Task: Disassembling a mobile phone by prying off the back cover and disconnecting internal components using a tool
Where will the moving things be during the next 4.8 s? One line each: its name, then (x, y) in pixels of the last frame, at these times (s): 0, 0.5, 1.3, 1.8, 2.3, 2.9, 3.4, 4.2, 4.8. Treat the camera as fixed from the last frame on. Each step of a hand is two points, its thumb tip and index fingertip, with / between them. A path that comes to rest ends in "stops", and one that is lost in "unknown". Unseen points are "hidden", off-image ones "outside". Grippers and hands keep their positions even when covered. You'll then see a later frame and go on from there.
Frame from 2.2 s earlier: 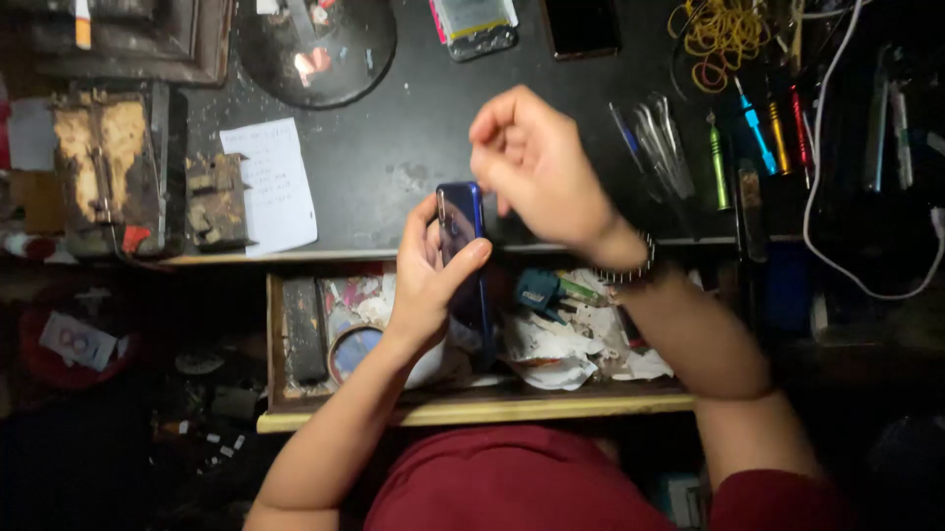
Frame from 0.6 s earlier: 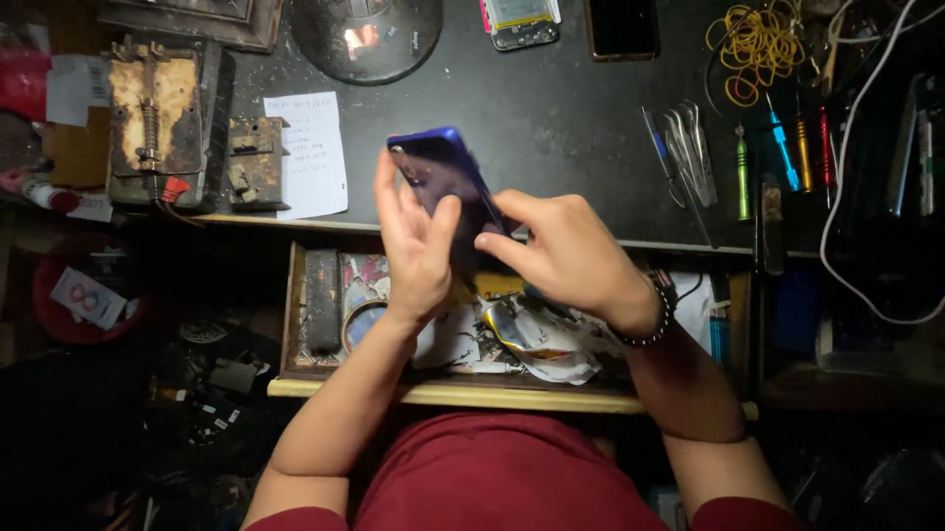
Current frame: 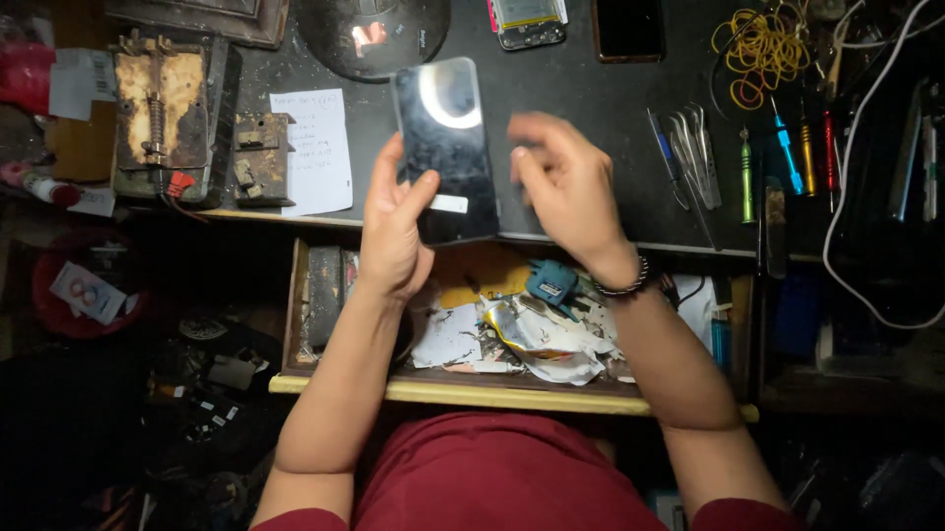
blue smartphone: (446, 150) (436, 142) (429, 145) (437, 148) (433, 144) (531, 192) (524, 208) (458, 194) (453, 201)
small SIM card tray: hidden hidden (495, 193) (500, 196) (506, 161) hidden hidden (523, 164) (523, 164)
left hand: (431, 175)/(407, 133) (434, 176)/(393, 129) (428, 174)/(398, 138) (437, 178)/(407, 138) (423, 163)/(423, 130) (523, 253)/(534, 201) (519, 261)/(521, 198) (511, 250)/(448, 202) (507, 246)/(448, 208)
right hand: (526, 155)/(515, 129) (497, 201)/(491, 203) (507, 187)/(490, 185) (496, 201)/(494, 199) (514, 161)/(515, 153) (578, 199)/(558, 228) (611, 191)/(574, 198) (689, 180)/(696, 172) (688, 193)/(693, 193)

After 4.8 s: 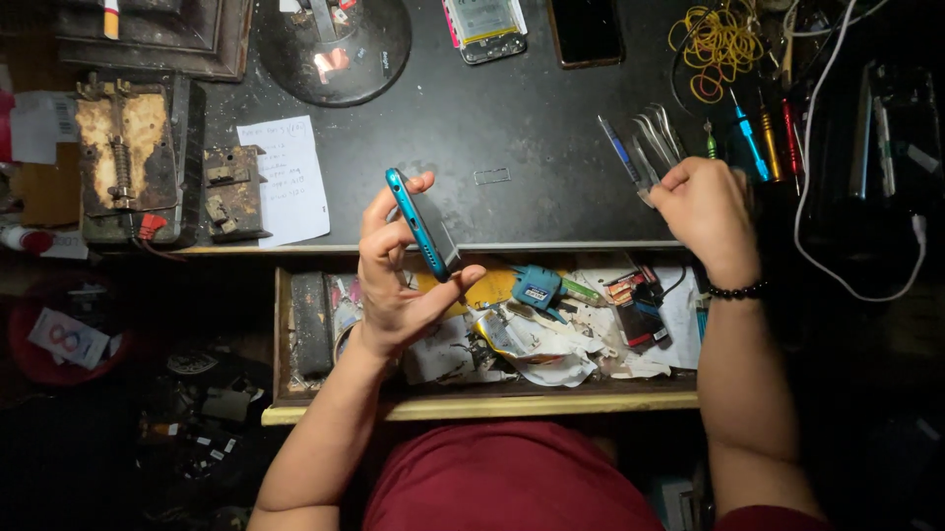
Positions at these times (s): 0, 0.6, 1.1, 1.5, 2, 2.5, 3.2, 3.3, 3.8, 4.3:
blue smartphone: (422, 226) (429, 227) (446, 205) (448, 206) (461, 194) (467, 207) (475, 215) (480, 216) (479, 212) (468, 198)
flat metal pry blade: hidden (719, 159) (586, 208) (560, 293) (558, 303) (554, 322) (561, 337) (567, 336) (569, 316) (565, 316)
left hand: (480, 264)/(418, 233) (480, 249)/(428, 229) (478, 229)/(435, 211) (481, 229)/(432, 210) (490, 221)/(448, 207) (504, 235)/(460, 218) (500, 247)/(473, 230) (501, 246)/(475, 228) (503, 243)/(480, 225) (486, 232)/(464, 221)
right hand: (657, 191)/(663, 189) (718, 158)/(728, 128) (606, 243)/(586, 183) (537, 267)/(521, 194) (526, 273)/(498, 233) (520, 284)/(501, 248) (518, 285)/(499, 252) (525, 287)/(503, 250) (532, 274)/(509, 245) (520, 278)/(499, 244)

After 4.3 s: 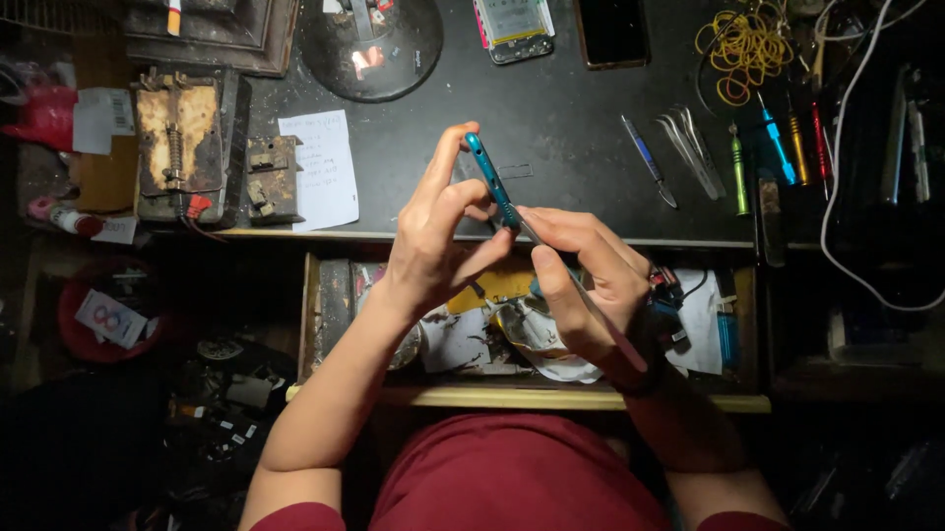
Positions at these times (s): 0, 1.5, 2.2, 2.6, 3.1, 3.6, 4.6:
blue smartphone: (492, 183) (496, 178) (504, 214) (511, 218) (520, 218) (509, 225) (498, 226)
flat metal pry blade: (580, 292) (614, 250) (542, 222) (559, 219) (560, 233) (560, 220) (538, 234)
left hand: (508, 217)/(487, 204) (518, 231)/(487, 189) (479, 167)/(474, 154) (486, 178)/(484, 135) (499, 183)/(494, 134) (495, 178)/(490, 129) (468, 162)/(477, 165)
right hand: (538, 250)/(519, 220) (599, 242)/(558, 226) (517, 173)/(505, 163) (528, 173)/(515, 174) (535, 178)/(523, 183) (527, 181)/(513, 187) (510, 187)/(499, 193)

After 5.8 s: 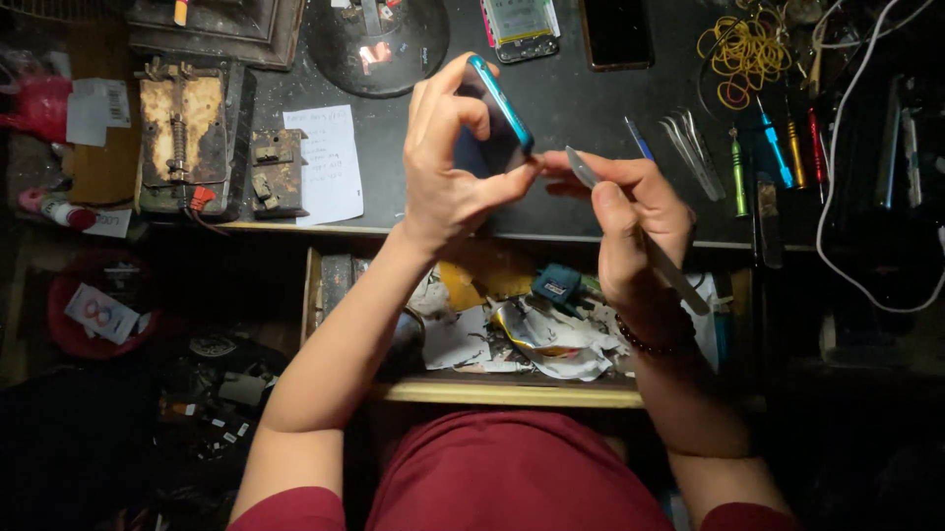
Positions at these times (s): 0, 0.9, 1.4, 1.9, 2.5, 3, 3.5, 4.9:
blue smartphone: (496, 118) (493, 143) (501, 152) (506, 163) (507, 171) (511, 180) (514, 185) (516, 154)
flat metal pry blade: (636, 232) (586, 261) (582, 268) (604, 264) (577, 262) (580, 250) (578, 250) (580, 275)
left hand: (533, 160)/(478, 138) (522, 178)/(487, 157) (523, 193)/(493, 171) (528, 202)/(498, 180) (526, 219)/(497, 188) (537, 227)/(502, 188) (538, 228)/(517, 187) (458, 160)/(524, 169)
right hand: (600, 187)/(573, 162) (549, 213)/(535, 192) (551, 223)/(541, 205) (559, 223)/(536, 217) (554, 243)/(539, 220) (536, 207)/(535, 184) (525, 221)/(529, 189) (547, 235)/(539, 234)

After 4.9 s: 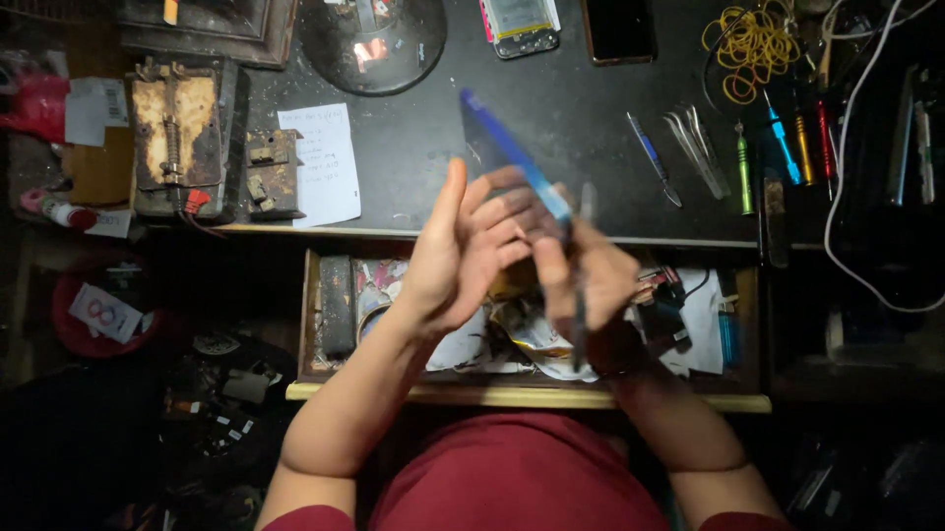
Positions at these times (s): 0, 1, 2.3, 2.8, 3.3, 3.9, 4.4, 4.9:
blue smartphone: (515, 156) (472, 150) (474, 151) (468, 155) (477, 161) (514, 171) (535, 169) (518, 164)
flat metal pry blade: (582, 280) (548, 296) (573, 277) (547, 276) (538, 296) (562, 270) (593, 262) (624, 224)
left hand: (456, 163)/(525, 170) (446, 119)/(487, 132) (489, 130)/(475, 156) (442, 133)/(475, 154) (454, 146)/(492, 164) (494, 162)/(513, 182) (560, 222)/(524, 195) (534, 205)/(485, 109)
right hand: (548, 239)/(540, 237) (521, 258)/(509, 233) (530, 240)/(517, 236) (518, 238)/(506, 231) (505, 241)/(504, 220) (528, 206)/(523, 208) (553, 196)/(550, 205) (577, 187)/(551, 162)

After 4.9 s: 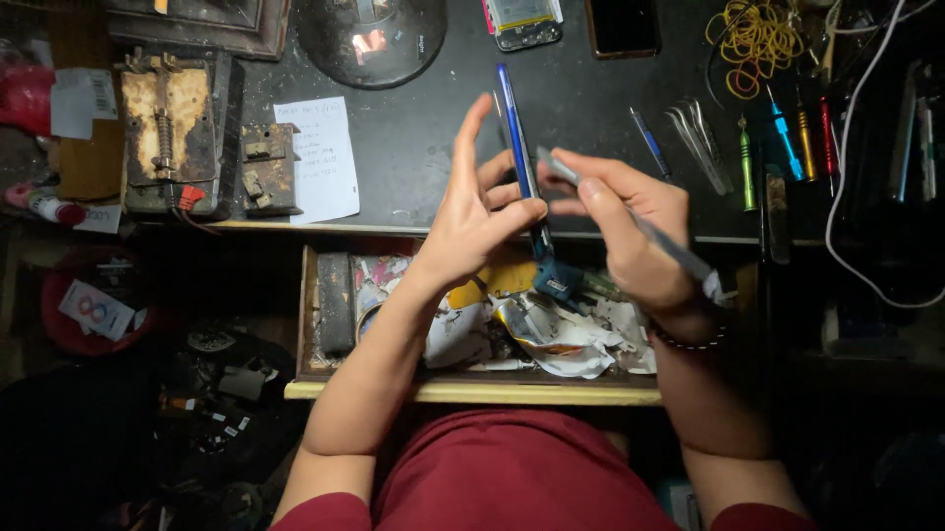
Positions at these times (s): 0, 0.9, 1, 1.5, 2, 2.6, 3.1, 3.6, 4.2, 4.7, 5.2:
blue smartphone: (523, 159) (538, 171) (540, 172) (545, 171) (519, 138) (496, 143) (496, 142) (489, 156) (506, 162) (521, 166) (525, 164)
flat metal pry blade: (632, 221) (584, 192) (589, 193) (620, 181) (643, 219) (603, 243) (594, 255) (587, 278) (610, 270) (608, 293) (607, 289)
left hand: (539, 202)/(489, 102) (563, 218)/(512, 98) (562, 225)/(516, 99) (566, 233)/(531, 107) (546, 215)/(478, 83) (498, 183)/(475, 145) (497, 181)/(473, 144) (515, 188)/(488, 168) (528, 195)/(506, 177) (534, 192)/(512, 182) (543, 196)/(524, 179)
right hand: (584, 183)/(557, 157) (565, 160)/(545, 118) (570, 155)/(549, 117) (589, 142)/(553, 120) (610, 189)/(565, 157) (560, 204)/(533, 168) (560, 214)/(534, 176) (552, 227)/(530, 191) (569, 225)/(544, 207) (574, 230)/(550, 204) (575, 224)/(554, 206)

